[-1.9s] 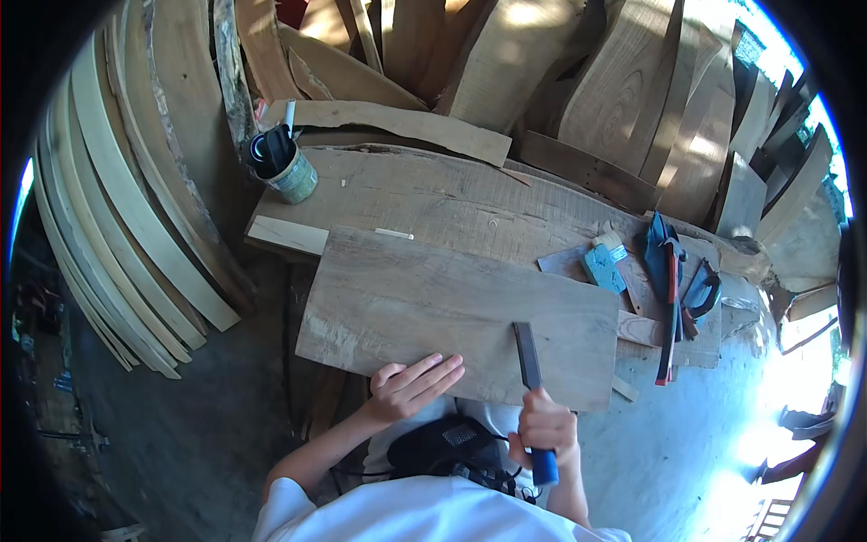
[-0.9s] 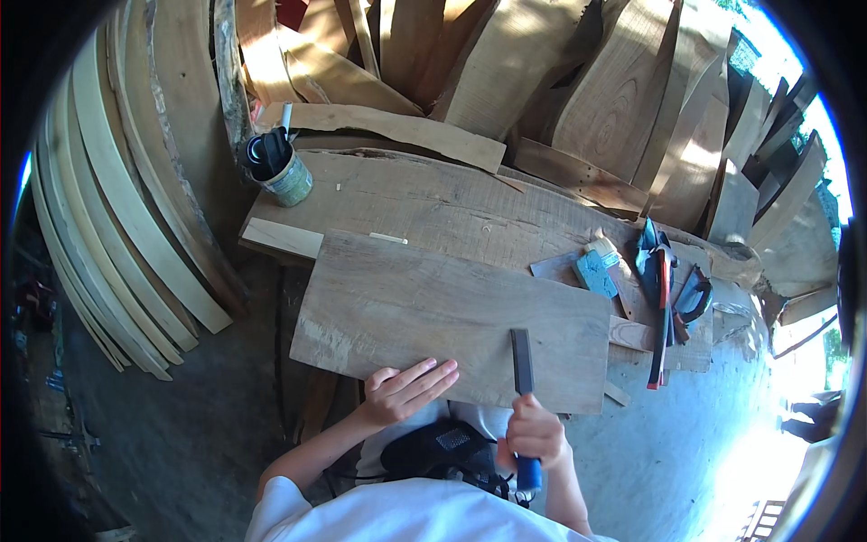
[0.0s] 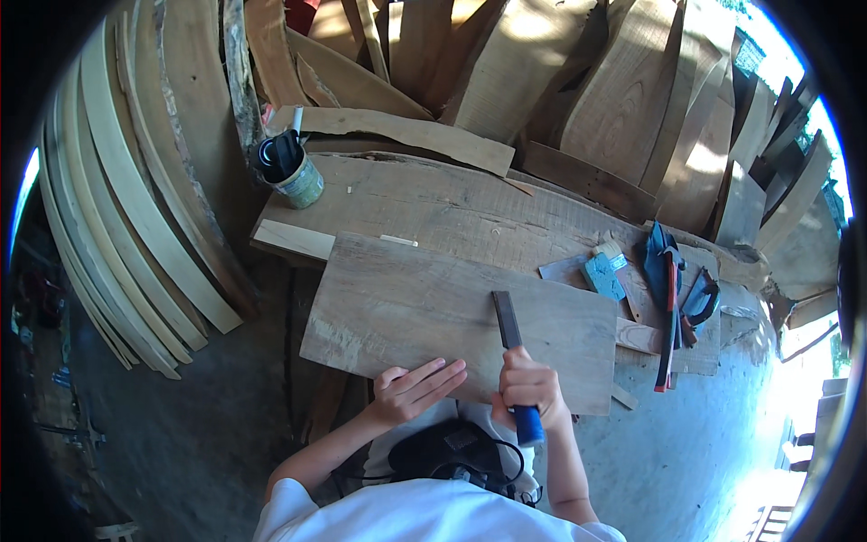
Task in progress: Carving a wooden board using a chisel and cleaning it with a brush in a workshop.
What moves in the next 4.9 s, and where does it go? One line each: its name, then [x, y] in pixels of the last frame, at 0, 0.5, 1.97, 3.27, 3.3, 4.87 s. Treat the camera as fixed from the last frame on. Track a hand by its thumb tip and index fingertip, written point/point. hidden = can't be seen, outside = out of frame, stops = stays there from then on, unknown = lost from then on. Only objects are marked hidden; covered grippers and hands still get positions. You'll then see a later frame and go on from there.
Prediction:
blue-handled chisel: [516, 362] [520, 418] [521, 382] [522, 422] [521, 413] [507, 419]
right hand: [496, 397]/[514, 406] [506, 454]/[523, 466] [500, 416]/[516, 427] [499, 453]/[515, 464] [499, 448]/[516, 459] [490, 459]/[508, 473]

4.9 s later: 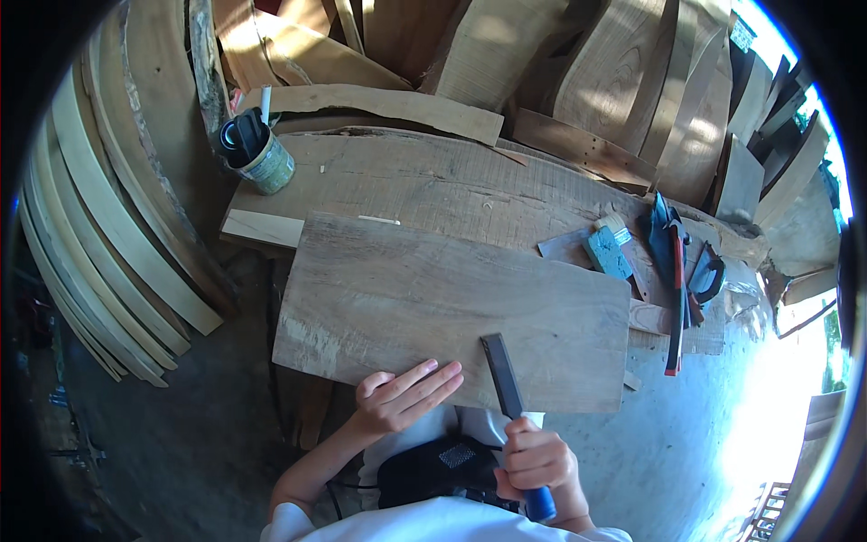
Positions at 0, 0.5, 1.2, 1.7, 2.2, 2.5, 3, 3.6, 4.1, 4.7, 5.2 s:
blue-handled chisel: [515, 421] [523, 428] [518, 422] [515, 431] [523, 441] [507, 426] [501, 420] [512, 421] [522, 446] [558, 432] [562, 426]
right hand: [498, 467]/[519, 482] [504, 469]/[524, 485] [500, 465]/[521, 482] [501, 473]/[523, 487] [509, 482]/[534, 492] [494, 474]/[514, 484] [491, 475]/[511, 479] [496, 468]/[520, 477] [507, 485]/[528, 498] [530, 467]/[544, 484] [538, 459]/[556, 479]

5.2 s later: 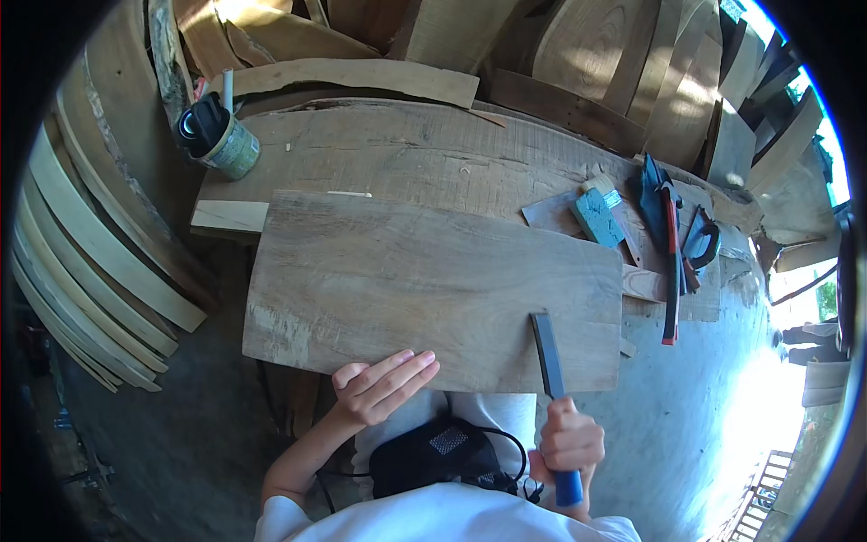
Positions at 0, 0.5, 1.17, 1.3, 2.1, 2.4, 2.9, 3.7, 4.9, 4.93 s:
blue-handled chisel: [558, 405] [546, 367] [547, 366] [551, 390] [552, 415] [589, 412] [609, 378] [637, 383] [606, 376] [610, 377]
wide rectangular wooden board: [435, 294] [435, 294] [435, 294] [435, 294] [435, 294] [435, 294] [435, 294] [439, 273] stops
left hand: [423, 375]/[434, 364] [417, 361]/[432, 344] [420, 363]/[431, 348] [419, 365]/[430, 349] [418, 366]/[436, 350] [424, 362]/[443, 346] [336, 344]/[305, 320] [304, 328]/[321, 296] [296, 330]/[316, 297] [296, 330]/[316, 297]
right hand: [534, 441]/[554, 462] [524, 405]/[546, 425] [525, 406]/[546, 425] [529, 431]/[554, 448] [536, 456]/[560, 470] [602, 510]/[623, 462] [671, 386]/[657, 410] [704, 384]/[676, 408] [671, 377]/[655, 407] [672, 375]/[657, 404]

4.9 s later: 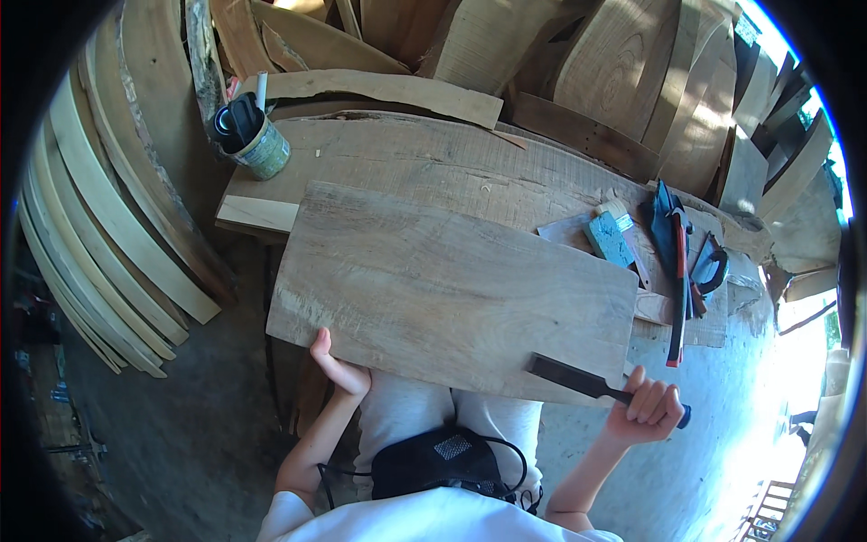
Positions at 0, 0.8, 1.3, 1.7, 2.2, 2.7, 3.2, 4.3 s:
blue-handled chisel: [612, 393] [633, 395] [621, 398] [609, 386] [616, 390] [639, 402] [638, 396] [633, 395]
right hand: [672, 392]/[657, 421] [687, 393]/[670, 419] [676, 400]/[660, 424] [671, 387]/[655, 416] [674, 392]/[657, 416] [691, 408]/[673, 430] [689, 399]/[673, 422] [689, 401]/[671, 424]

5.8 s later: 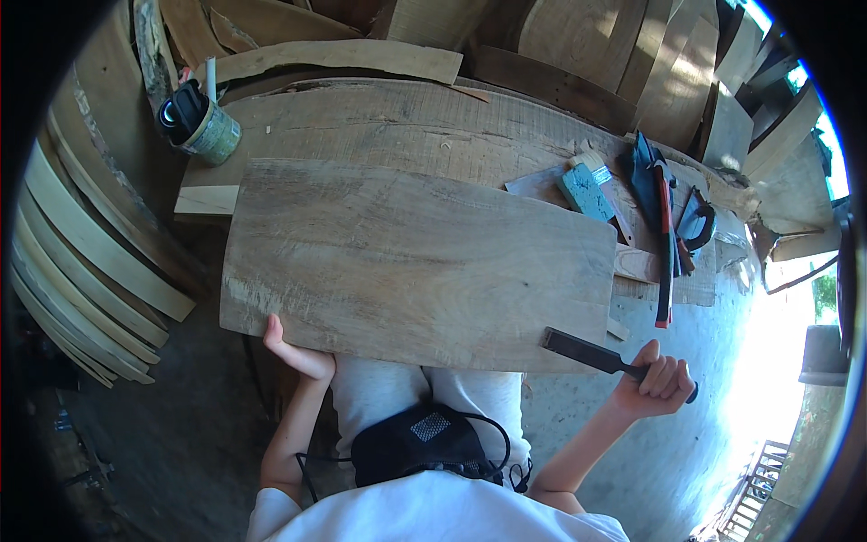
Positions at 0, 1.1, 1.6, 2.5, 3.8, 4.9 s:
blue-handled chisel: [626, 367] [626, 384] [616, 388] [584, 388] [523, 391] [529, 402]
right hand: [684, 370]/[666, 394] [676, 381]/[662, 405] [673, 388]/[655, 411] [647, 382]/[631, 409] [600, 397]/[585, 421] [609, 419]/[588, 437]

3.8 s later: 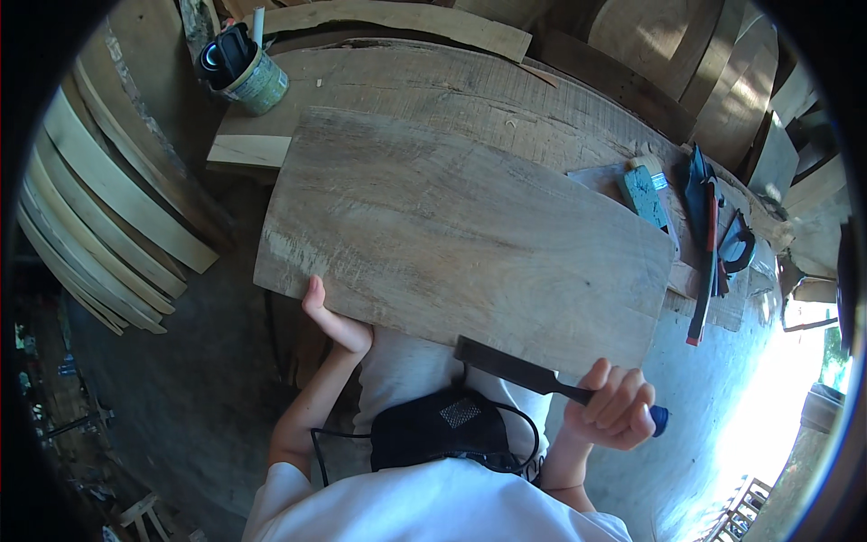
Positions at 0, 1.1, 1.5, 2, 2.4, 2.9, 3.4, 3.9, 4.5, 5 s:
blue-handled chisel: [564, 389] [566, 401] [560, 403] [567, 437] [580, 462] [622, 481] [697, 411] [697, 400] [713, 338] [597, 155]
wide rectangular wooden board: [467, 244] [462, 235] [479, 242] [473, 250] [462, 302] [492, 321] [469, 137] [485, 150] [481, 162] [481, 153]
left hand: [302, 276]/[328, 243] [301, 274]/[329, 242] [303, 267]/[329, 235] [293, 290]/[328, 257] [313, 364]/[368, 328] [302, 363]/[382, 312] [323, 135]/[394, 150] [372, 163]/[410, 174] [387, 191]/[400, 235] [515, 293]/[487, 242]
right hand: [639, 405]/[617, 426] [643, 428]/[616, 443] [624, 423]/[598, 443] [616, 458]/[590, 465] [634, 483]/[606, 488] [677, 513]/[648, 510] [755, 449]/[722, 454] [757, 442]/[721, 438] [702, 318]/[711, 354] [582, 117]/[595, 158]

